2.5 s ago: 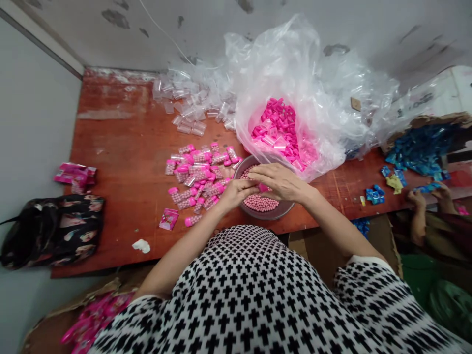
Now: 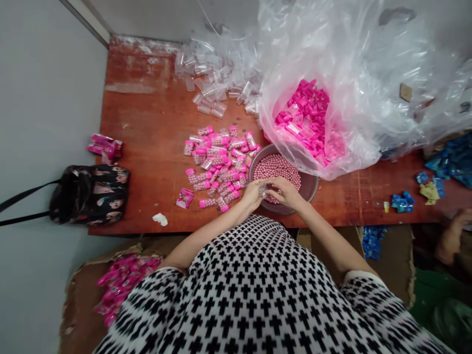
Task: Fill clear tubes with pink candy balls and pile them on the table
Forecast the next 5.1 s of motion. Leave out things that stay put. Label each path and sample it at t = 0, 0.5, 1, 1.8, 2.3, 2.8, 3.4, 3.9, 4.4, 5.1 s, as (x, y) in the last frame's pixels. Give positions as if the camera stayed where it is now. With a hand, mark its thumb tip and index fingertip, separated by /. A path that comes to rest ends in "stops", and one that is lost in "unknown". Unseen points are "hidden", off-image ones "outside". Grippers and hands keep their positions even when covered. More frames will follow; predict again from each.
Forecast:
clear plastic tube: (263, 190) (282, 175) (269, 178) (282, 178) (276, 164) (281, 151) (282, 160) (278, 168) stops
pink plastic cap: hidden hidden hidden hidden hidden hidden (327, 147) (287, 166) stops
left hand: (269, 182)/(268, 182) (259, 176)/(259, 175) (256, 177)/(258, 172) (276, 181)/(276, 175) (273, 171)/(272, 167) (278, 160)/(276, 156) (284, 165)/(282, 159) (283, 173)/(285, 168) (277, 173)/(277, 166) (279, 174)/(280, 167)
right hand: (267, 192)/(263, 185) (285, 175)/(282, 172) (262, 185)/(260, 175) (278, 184)/(275, 177) (291, 170)/(289, 165) (313, 136)/(312, 134) (323, 146)/(328, 145) (288, 174)/(284, 167) stops

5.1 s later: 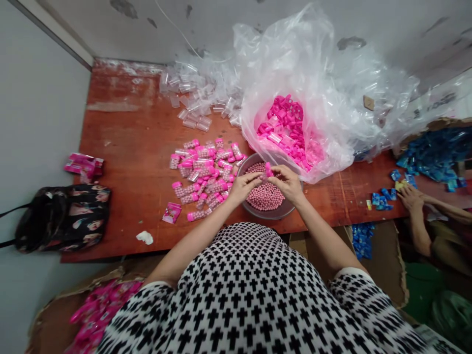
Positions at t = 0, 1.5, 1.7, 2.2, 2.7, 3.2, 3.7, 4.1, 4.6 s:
clear plastic tube: (261, 177) (257, 179) (255, 177) (216, 171) hidden hidden hidden hidden hidden
pink plastic cap: (268, 171) (262, 174) (258, 172) (222, 166) hidden hidden hidden hidden hidden
clear plastic tube: hidden hidden hidden hidden (288, 157) (265, 189) (257, 190) (256, 188) (262, 184)
left hand: (262, 181)/(264, 174) (262, 178)/(261, 175) (261, 176)/(259, 172) (223, 170)/(219, 164) (270, 168)/(270, 158) (266, 190)/(266, 188) (240, 189)/(240, 187) (250, 190)/(250, 181) (261, 185)/(261, 180)
right hand: (269, 179)/(268, 172) (257, 186)/(262, 166) (254, 185)/(257, 166) (287, 144)/(287, 137) (286, 160)/(285, 153) (269, 194)/(260, 186) (258, 193)/(256, 193) (256, 197)/(253, 186) (266, 189)/(262, 179)

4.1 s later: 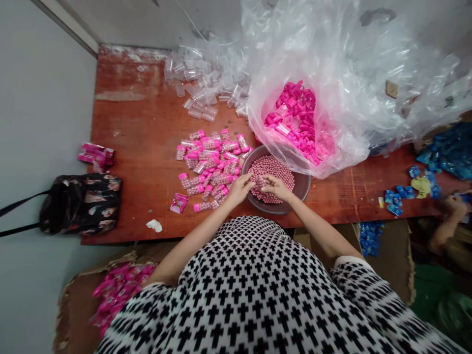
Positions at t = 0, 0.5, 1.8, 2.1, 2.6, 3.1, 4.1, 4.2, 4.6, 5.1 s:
clear plastic tube: (261, 182) (267, 178) (264, 163) (263, 164) (266, 178) (266, 180) (268, 180) (268, 180) (236, 163) hidden
pink plastic cap: hidden hidden hidden (296, 139) (272, 177) (273, 179) (275, 178) (274, 178) (244, 160) hidden
left hand: (254, 183)/(256, 174) (266, 179)/(267, 174) (265, 163)/(266, 162) (266, 164)/(267, 161) (268, 180)/(272, 175) (271, 183)/(273, 184) (270, 178)/(273, 175) (269, 177)/(273, 174) (238, 162)/(240, 158) (257, 167)/(258, 162)
right hand: (261, 191)/(258, 179) (271, 183)/(267, 173) (305, 131)/(302, 133) (294, 142)/(293, 135) (272, 181)/(276, 179) (272, 184)/(276, 181) (274, 171)/(269, 176) (273, 170)/(269, 174) (277, 142)/(270, 149) (285, 129)/(286, 122)

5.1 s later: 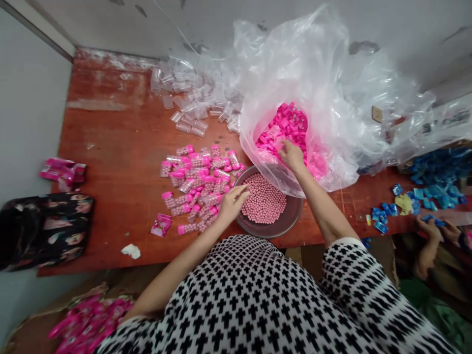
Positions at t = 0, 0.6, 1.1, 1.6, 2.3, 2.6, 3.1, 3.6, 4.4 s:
clear plastic tube: (279, 146) (260, 209) (262, 197) (252, 203) (263, 206) (257, 198) (257, 189) (258, 191) (259, 207)
pink plastic cap: hidden hidden hidden hidden hidden hidden hidden (280, 177) (265, 204)
left hand: (250, 194)/(251, 187) (263, 209)/(262, 207) (242, 211)/(241, 207) (248, 207)/(249, 196) (263, 210)/(264, 201) (260, 202)/(259, 193) (260, 191)/(258, 186) (264, 192)/(262, 185) (261, 209)/(262, 198)
right hand: (279, 151)/(280, 144) (260, 216)/(258, 203) (263, 198)/(262, 198) (252, 210)/(249, 198) (264, 215)/(264, 211) (269, 209)/(269, 202) (294, 148)/(294, 147) (281, 180)/(279, 172) (268, 214)/(265, 203)

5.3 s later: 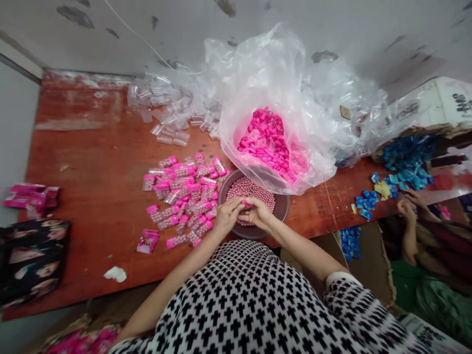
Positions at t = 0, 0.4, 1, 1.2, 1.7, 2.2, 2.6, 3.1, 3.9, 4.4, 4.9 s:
clear plastic tube: (241, 206) (227, 189) hidden hidden hidden hidden hidden hidden hidden hidden hidden
pink plastic cap: (246, 204) (234, 184) hidden hidden hidden hidden hidden hidden hidden hidden hidden
clear plastic tube: hidden hidden (273, 149) (268, 171) (253, 210) (251, 209) (241, 210) (247, 206) (235, 192) (240, 194) (241, 196)
left hand: (244, 204)/(248, 200) (229, 189)/(229, 182) (227, 193)/(227, 186) (246, 190)/(247, 181) (248, 205)/(252, 203) (222, 212)/(225, 207) (227, 215)/(227, 205) (246, 211)/(248, 202) (238, 193)/(238, 188) (241, 195)/(242, 190) (245, 196)/(245, 189)

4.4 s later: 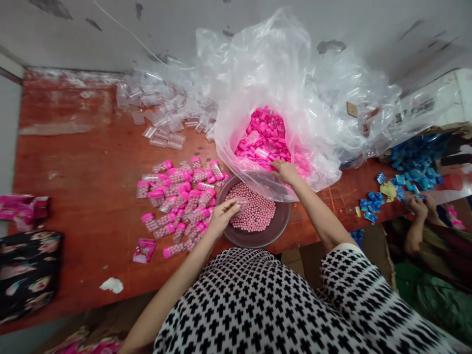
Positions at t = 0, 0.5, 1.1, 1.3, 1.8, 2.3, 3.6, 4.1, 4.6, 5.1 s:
clear plastic tube: (238, 204) (240, 208) (247, 212) (246, 218) (244, 222) (232, 225) (195, 204) hidden hidden hidden
pink plastic cap: hidden (282, 171) (253, 206) (252, 211) (249, 218) (239, 219) (204, 197) hidden hidden hidden
clear plastic tube: hidden hidden hidden hidden hidden hidden hidden (253, 137) (263, 200) (239, 215)
left hand: (239, 206)/(240, 198) (243, 209)/(244, 199) (249, 217)/(252, 208) (249, 222)/(251, 214) (248, 227)/(251, 221) (237, 228)/(238, 218) (200, 205)/(200, 197) (218, 207)/(219, 200) (229, 215)/(231, 207) (218, 226)/(220, 216)
right hand: (273, 172)/(270, 165) (279, 173)/(275, 172) (258, 214)/(250, 207) (257, 220)/(248, 212) (253, 226)/(243, 208) (241, 237)/(238, 211) (231, 191)/(233, 167) (254, 139)/(251, 137) (263, 206)/(260, 206) (235, 222)/(231, 210)

